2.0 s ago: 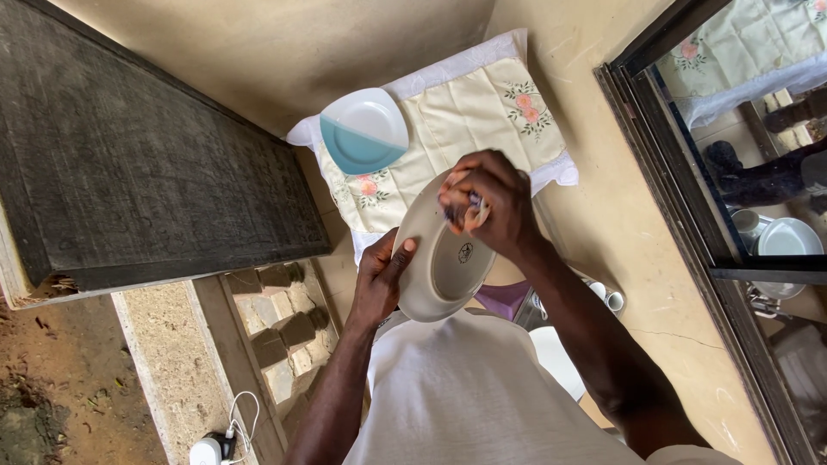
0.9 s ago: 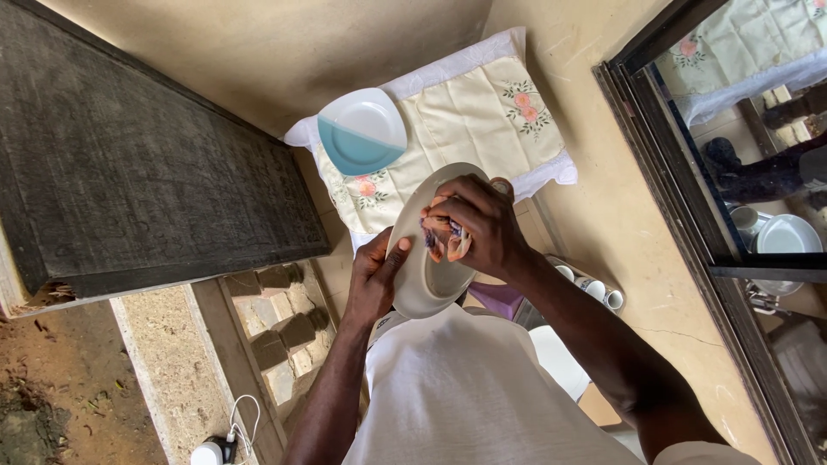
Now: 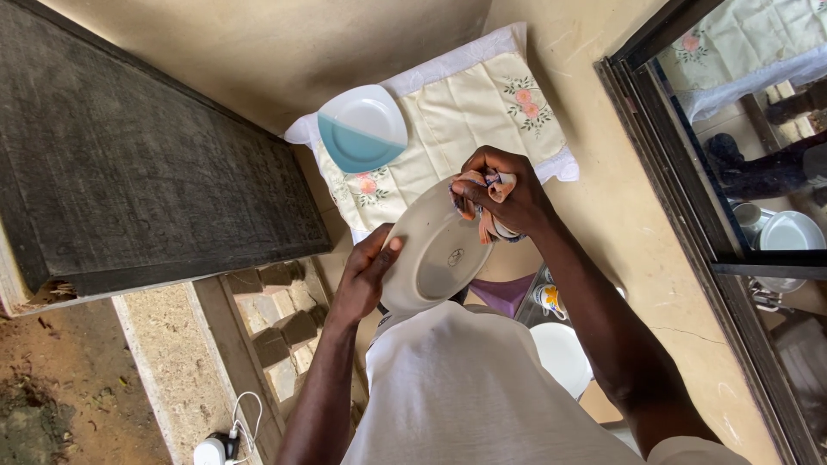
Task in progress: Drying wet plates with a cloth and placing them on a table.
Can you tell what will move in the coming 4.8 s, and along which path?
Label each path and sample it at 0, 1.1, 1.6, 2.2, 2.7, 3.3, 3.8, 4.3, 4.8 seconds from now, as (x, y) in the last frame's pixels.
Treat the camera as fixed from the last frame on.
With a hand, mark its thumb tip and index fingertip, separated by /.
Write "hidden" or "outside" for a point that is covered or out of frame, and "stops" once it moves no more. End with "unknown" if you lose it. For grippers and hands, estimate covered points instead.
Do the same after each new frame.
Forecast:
round plate with red and blue stripes: (434, 245) (437, 228) (436, 232) (428, 237) (426, 238) (436, 233) (440, 232) (431, 229) (408, 197)
orange and blue patterned cloth: (486, 203) (488, 183) (472, 186) (439, 214) (435, 219) (476, 190) (474, 187) (479, 185) (484, 214)
left hand: (401, 239)/(416, 234) (392, 241)/(399, 216) (406, 234)/(423, 227) (399, 232)/(416, 232) (404, 230)/(420, 226) (400, 235)/(412, 211) (413, 237)/(426, 222) (398, 240)/(410, 224) (357, 230)/(365, 215)
right hand: (457, 185)/(465, 186) (460, 161)/(474, 162) (448, 174)/(455, 168) (425, 206)/(431, 193) (427, 211)/(423, 197) (449, 168)/(459, 169) (447, 179)/(457, 171) (453, 169)/(455, 166) (472, 175)/(479, 185)

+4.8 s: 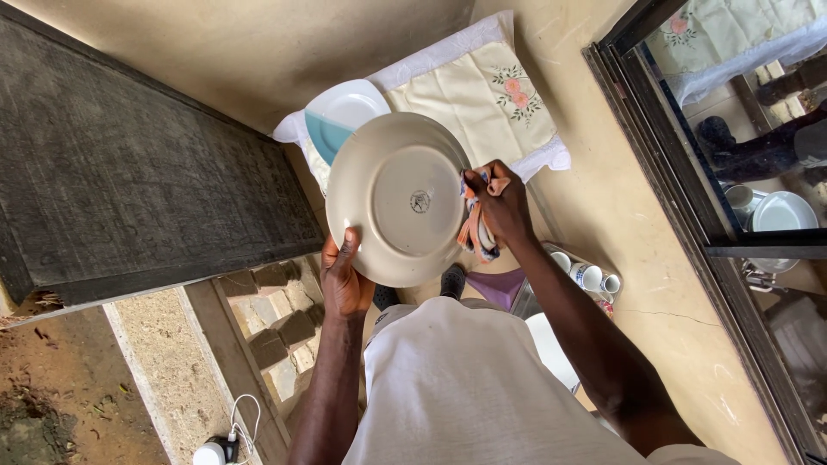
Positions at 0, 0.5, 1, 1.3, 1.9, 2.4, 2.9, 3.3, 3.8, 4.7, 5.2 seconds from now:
round plate with red and blue stripes: (401, 199) (398, 190) (397, 191) (406, 204) (408, 215) (406, 217) (404, 220) (462, 221) (458, 233) (411, 227) (403, 228)
orange and blue patterned cloth: (478, 213) (449, 215) (423, 242) (429, 216) (442, 216) (460, 216) (437, 245) (519, 274) (544, 219) (442, 216) (383, 264)
left hand: (350, 234)/(357, 218) (358, 234)/(360, 217) (356, 230)/(361, 213) (362, 237)/(368, 217) (372, 239)/(379, 219) (368, 240)/(375, 227) (377, 221)/(374, 204) (430, 221)/(417, 195) (396, 236)/(400, 216) (368, 247)/(374, 233) (337, 237)/(362, 234)
right hand: (465, 174)/(472, 184) (436, 208)/(443, 193) (415, 245)/(412, 225) (428, 218)/(418, 197) (430, 215)/(430, 190) (451, 223)/(448, 199) (446, 275)/(430, 223) (511, 240)/(503, 224) (519, 218)/(526, 218) (449, 243)/(453, 215) (389, 285)/(381, 246)

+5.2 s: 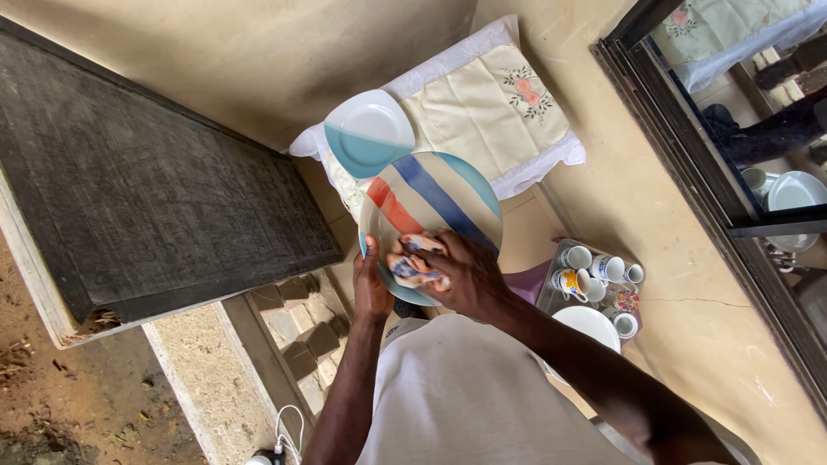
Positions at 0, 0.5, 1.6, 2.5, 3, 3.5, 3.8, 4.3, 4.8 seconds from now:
round plate with red and blue stripes: (430, 227) (435, 243) (463, 148) (449, 96) (446, 94) (445, 97) (444, 98) (445, 89) (443, 85)
orange and blue patterned cloth: (416, 262) (413, 218) (528, 146) (489, 84) (484, 81) (483, 84) (480, 85) (484, 73) (421, 148)
left hand: (368, 240)/(390, 235) (377, 244)/(397, 239) (418, 153)/(428, 163) (419, 125)/(412, 119) (420, 121)/(408, 117) (421, 124)/(403, 122) (425, 125)/(402, 123) (431, 125)/(415, 121) (368, 165)/(353, 164)
right hand: (423, 283)/(413, 245) (424, 239)/(417, 199) (510, 141)/(514, 136) (483, 86)/(484, 83) (481, 84)/(483, 80) (479, 85)/(481, 81) (478, 87)/(479, 84) (480, 81)/(488, 70) (414, 144)/(413, 132)

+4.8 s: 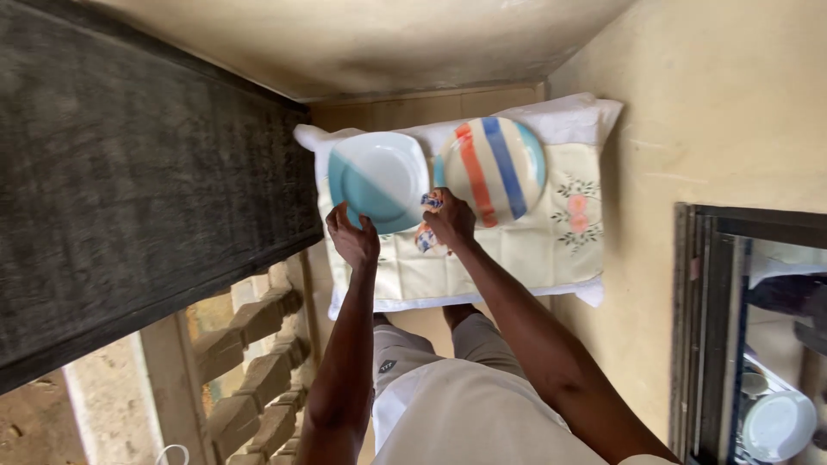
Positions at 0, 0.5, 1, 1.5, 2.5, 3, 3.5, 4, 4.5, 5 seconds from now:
round plate with red and blue stripes: (491, 171) (491, 171) (491, 171) (500, 172) (529, 164) (540, 164) (551, 158) stops
orange and blue patterned cloth: (430, 220) (426, 212) (422, 212) (526, 213) (565, 195) (574, 197) (576, 202) (526, 232) stops
left hand: (361, 212)/(343, 202) (342, 204)/(342, 196) (337, 206)/(335, 198) (449, 199)/(439, 183) (475, 187)/(470, 171) (486, 190)/(481, 173) (465, 198)/(465, 196) (400, 217)/(403, 218) stops
right hand: (424, 213)/(431, 193) (424, 204)/(436, 189) (420, 204)/(430, 188) (531, 200)/(550, 183) (567, 184)/(576, 174) (578, 183)/(586, 173) (581, 188)/(596, 180) (537, 208)/(540, 209) (545, 205)/(548, 210) (545, 211)/(547, 213)

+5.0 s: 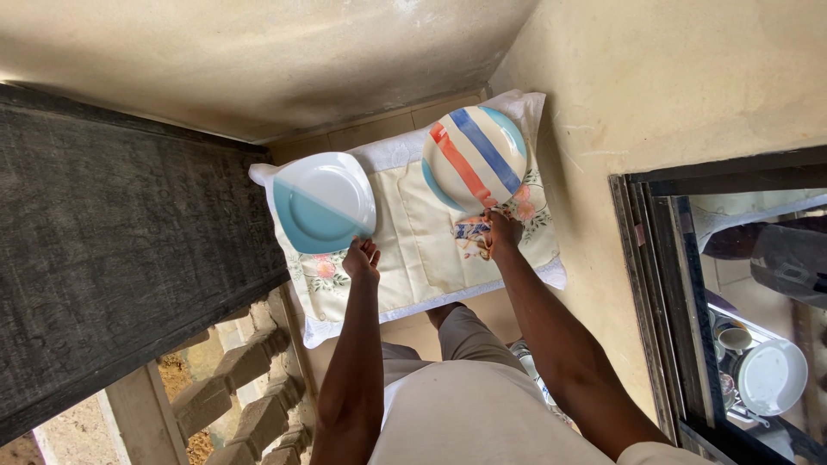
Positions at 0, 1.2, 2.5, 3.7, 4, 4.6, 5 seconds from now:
round plate with red and blue stripes: (476, 158) (509, 165) stops
orange and blue patterned cloth: (474, 235) (405, 379) outside outside outside (489, 424) (489, 427)
teal and white square plate: (323, 203) (354, 178) stops
plain white round plate: (503, 443) (503, 443) (503, 443) (503, 443) (512, 442) (487, 402) (483, 401)
left hand: (355, 238)/(363, 239) (380, 310)/(387, 315) outside (493, 458)/(492, 441) (494, 426)/(488, 402) (475, 389)/(462, 362) (467, 382)/(456, 360)
right hand: (487, 213)/(490, 215) (432, 369)/(435, 366) outside outside outside (488, 424)/(512, 432) (488, 428)/(513, 431)

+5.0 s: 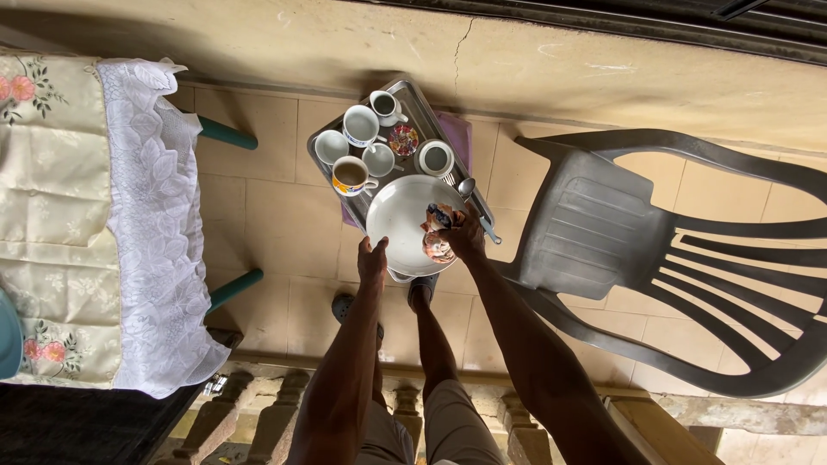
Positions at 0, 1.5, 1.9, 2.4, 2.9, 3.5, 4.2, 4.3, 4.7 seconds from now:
orange and blue patterned cloth: (441, 231) (419, 343) (372, 371) (310, 448) outside outside outside outside outside
plain white round plate: (413, 225) (365, 340) (313, 371) (273, 396) (239, 447) outside (325, 427) (326, 434) (333, 415)
left hand: (386, 237)/(368, 237) (309, 378)/(326, 351) (244, 423)/(265, 383) outside/(201, 432) outside outside outside/(218, 441) outside/(222, 451) outside/(236, 424)
right hand: (435, 236)/(465, 199) (414, 353)/(430, 310) (371, 382)/(386, 326) (320, 451)/(328, 429) outside outside outside outside outside

